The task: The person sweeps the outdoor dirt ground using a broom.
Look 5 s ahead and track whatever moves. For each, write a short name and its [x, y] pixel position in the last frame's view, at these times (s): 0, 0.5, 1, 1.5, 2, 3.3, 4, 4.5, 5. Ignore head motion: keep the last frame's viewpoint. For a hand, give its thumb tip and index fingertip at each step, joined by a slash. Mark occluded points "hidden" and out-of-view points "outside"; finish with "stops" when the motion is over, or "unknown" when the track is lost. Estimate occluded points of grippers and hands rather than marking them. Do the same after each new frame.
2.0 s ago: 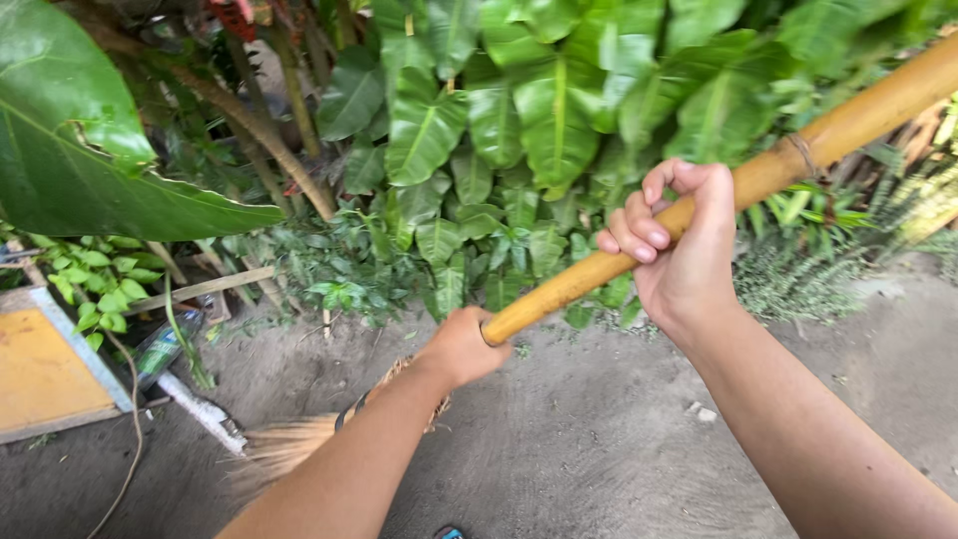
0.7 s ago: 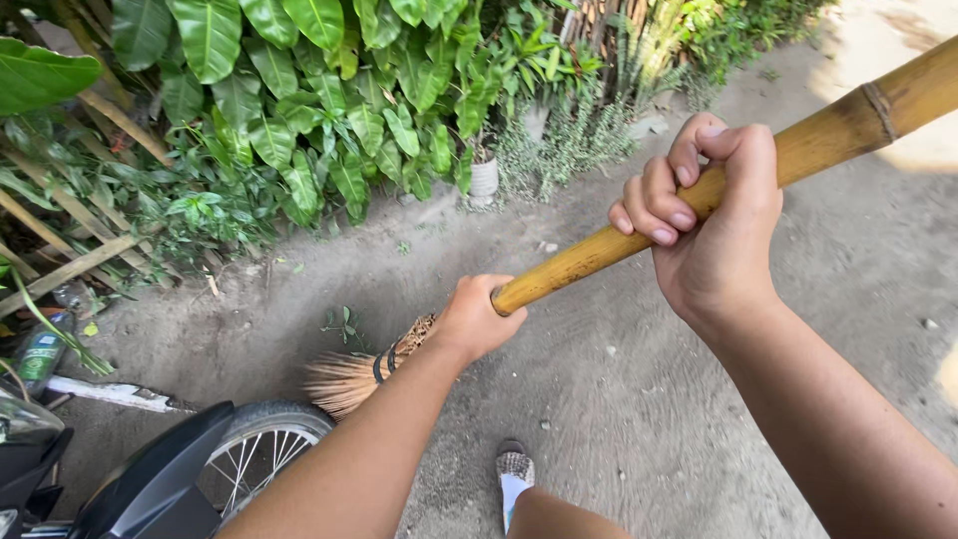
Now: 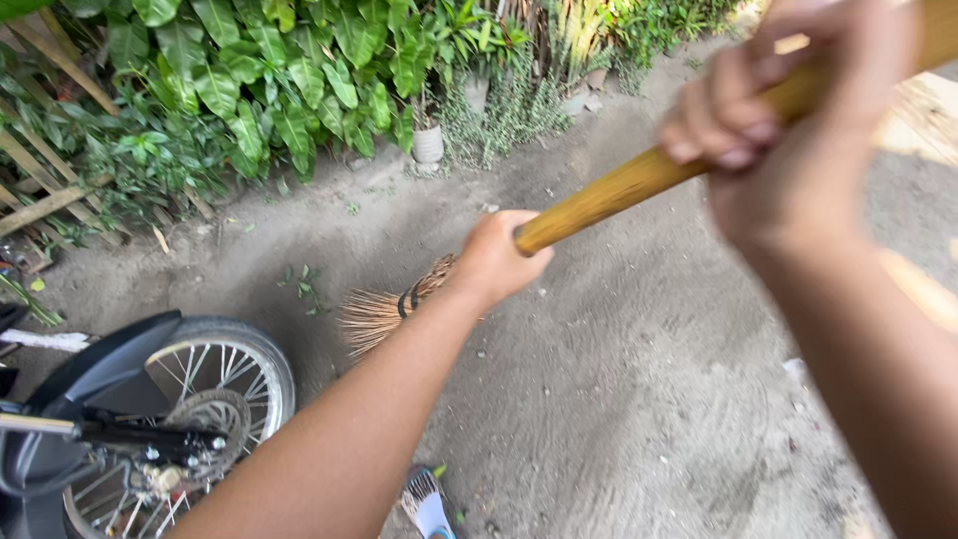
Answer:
bamboo-handled stick broom: [584, 208] [684, 366] [635, 420] [877, 361] outside outside outside hidden outside
left hand: [549, 252]/[550, 227] [621, 413]/[607, 384] [582, 451]/[571, 442] [785, 391]/[771, 361] outside outside outside outside outside
right hand: [846, 12]/[778, 104] outside/[928, 240] [783, 312]/[773, 343] outside outside unknown

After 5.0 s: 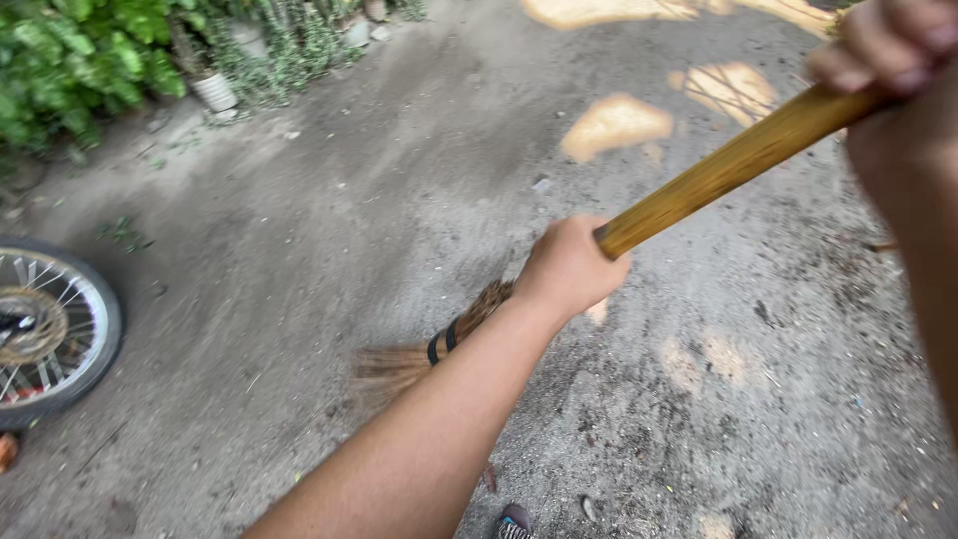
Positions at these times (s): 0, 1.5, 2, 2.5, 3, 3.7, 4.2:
bamboo-handled stick broom: [674, 199] outside outside outside outside outside outside
left hand: [622, 263]/[615, 253] outside outside outside outside outside outside

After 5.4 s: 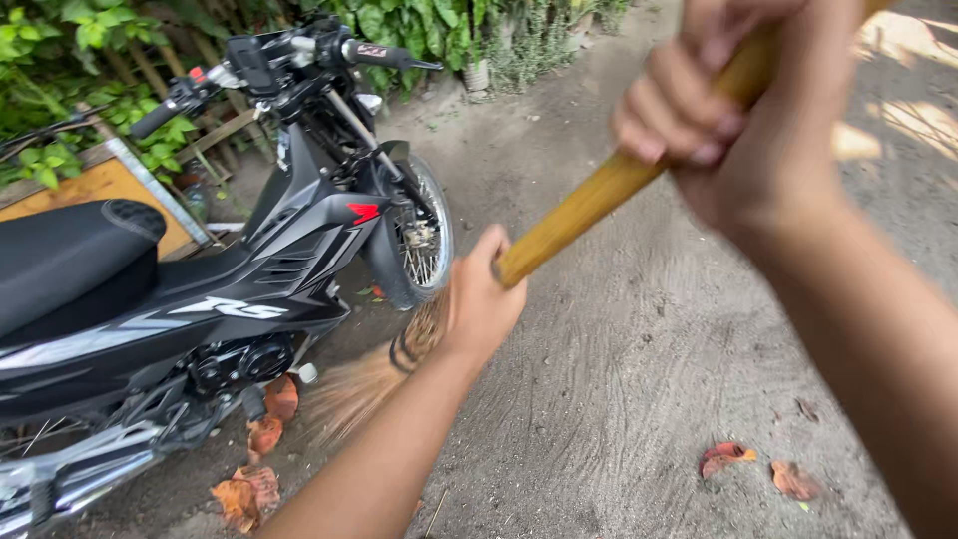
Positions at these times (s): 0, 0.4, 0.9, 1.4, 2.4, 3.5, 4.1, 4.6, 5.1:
bamboo-handled stick broom: [561, 226] [370, 313] [455, 182] [361, 288] [380, 267] [278, 183] [475, 271] [584, 208] [690, 264]
left hand: [512, 275]/[498, 266] [381, 325]/[368, 316] [454, 224]/[441, 210] [353, 344]/[340, 325] [376, 314]/[363, 301] [212, 48]/[230, 87] [405, 102]/[396, 162] [580, 40]/[574, 93] [769, 76]/[723, 148]
right hand: [756, 2]/[712, 109] [381, 203]/[398, 232] outside/[553, 101] [407, 117]/[416, 176] [417, 83]/[415, 134] [250, 197]/[272, 179] [500, 332]/[520, 336] [581, 275]/[599, 280] [655, 332]/[668, 331]

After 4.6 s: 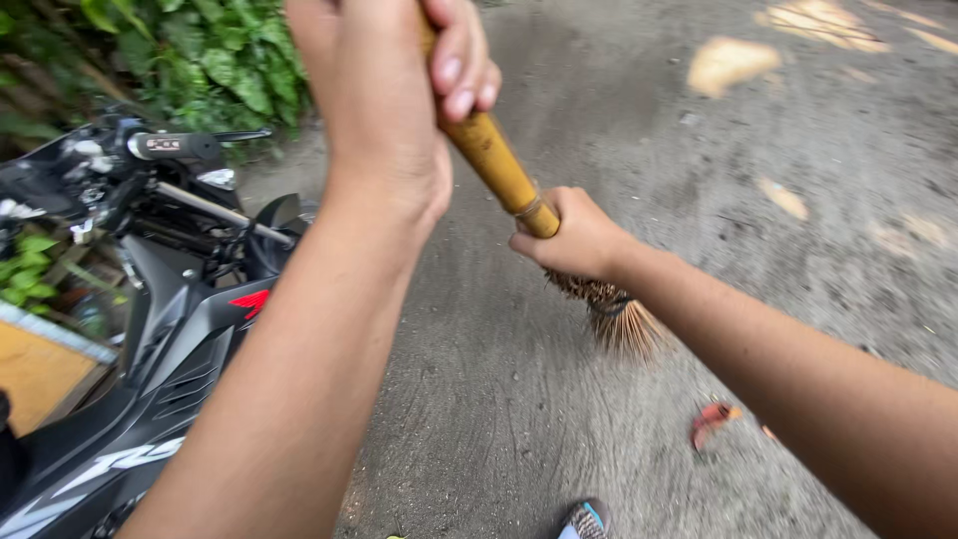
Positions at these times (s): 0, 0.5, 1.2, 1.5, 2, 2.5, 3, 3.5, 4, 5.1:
bamboo-handled stick broom: [501, 172] [629, 203] [568, 108] [497, 65] [631, 75] [732, 9] [776, 38] [854, 99] outside outside
left hand: outside/[441, 28] outside/[634, 64] outside outside outside outside outside outside outside outside
right hand: [520, 244]/[541, 243] [610, 279]/[622, 274] [550, 172]/[560, 158] [502, 132]/[518, 133] [597, 121]/[601, 121] [691, 66]/[706, 56] [748, 113]/[759, 122] [783, 154]/[791, 152] [772, 66]/[786, 72] [870, 299]/[885, 307]

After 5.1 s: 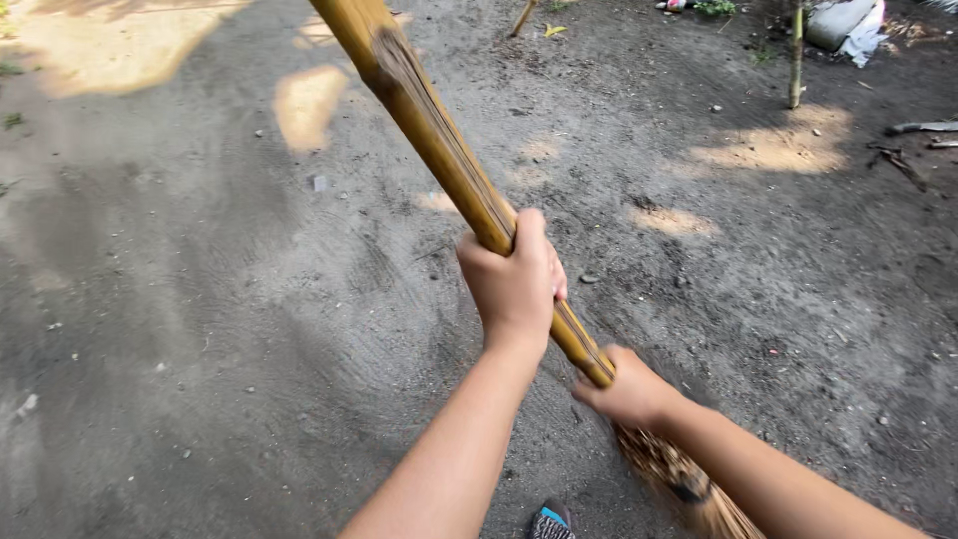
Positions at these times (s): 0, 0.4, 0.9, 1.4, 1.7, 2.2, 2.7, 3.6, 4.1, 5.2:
bamboo-handled stick broom: [573, 338] [417, 121] [456, 222] [392, 59] [415, 125] outside [420, 14] outside outside outside
left hand: [528, 194]/[525, 227] outside [380, 86]/[376, 113] outside outside/[326, 15] outside outside outside outside outside
right hand: [568, 384]/[583, 376] [467, 207]/[485, 191] [484, 290]/[497, 280] [406, 128]/[412, 113] [453, 195]/[461, 185] [380, 54]/[383, 43] [461, 91]/[471, 88] outside outside outside

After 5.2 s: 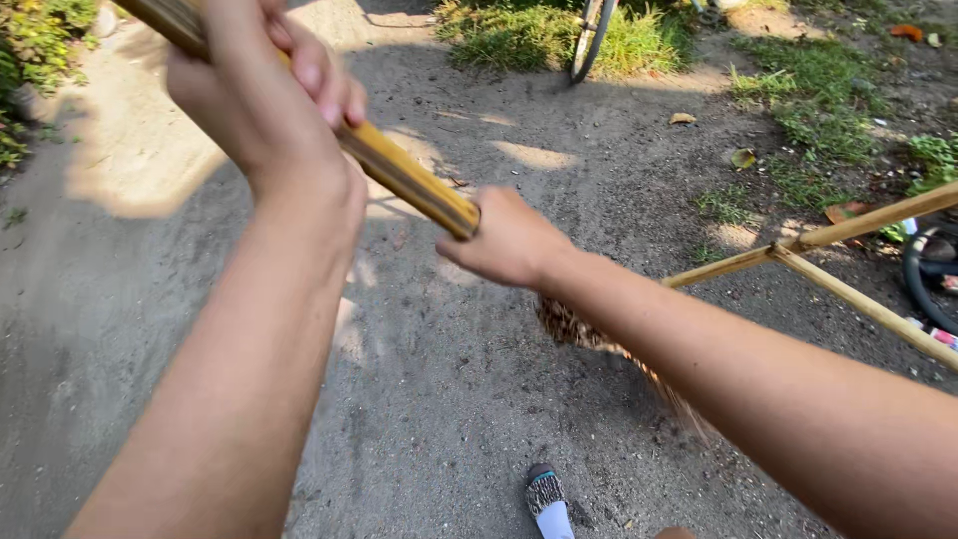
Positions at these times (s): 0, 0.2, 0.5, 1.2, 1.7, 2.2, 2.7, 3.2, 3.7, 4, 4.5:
bamboo-handled stick broom: [416, 184] [531, 204] [548, 230] [487, 164] [593, 263] [395, 140] [329, 319] [442, 306] [547, 225] [630, 372] [891, 410]
left hand: [272, 1]/[287, 67] [456, 76]/[474, 124] [512, 104]/[515, 131] outside/[402, 23] [585, 127]/[574, 155] outside [121, 200]/[131, 251] [342, 146]/[346, 188] outside/[454, 75] [615, 230]/[600, 260] outside
right hand: [452, 254]/[474, 248] [528, 244]/[541, 236] [544, 278]/[561, 261] [499, 235]/[522, 233] [575, 309]/[588, 296] [451, 239]/[470, 217] [408, 372]/[422, 354] [457, 361]/[476, 348] [550, 293]/[573, 267] [626, 437]/[641, 420] [781, 402]/[803, 390]

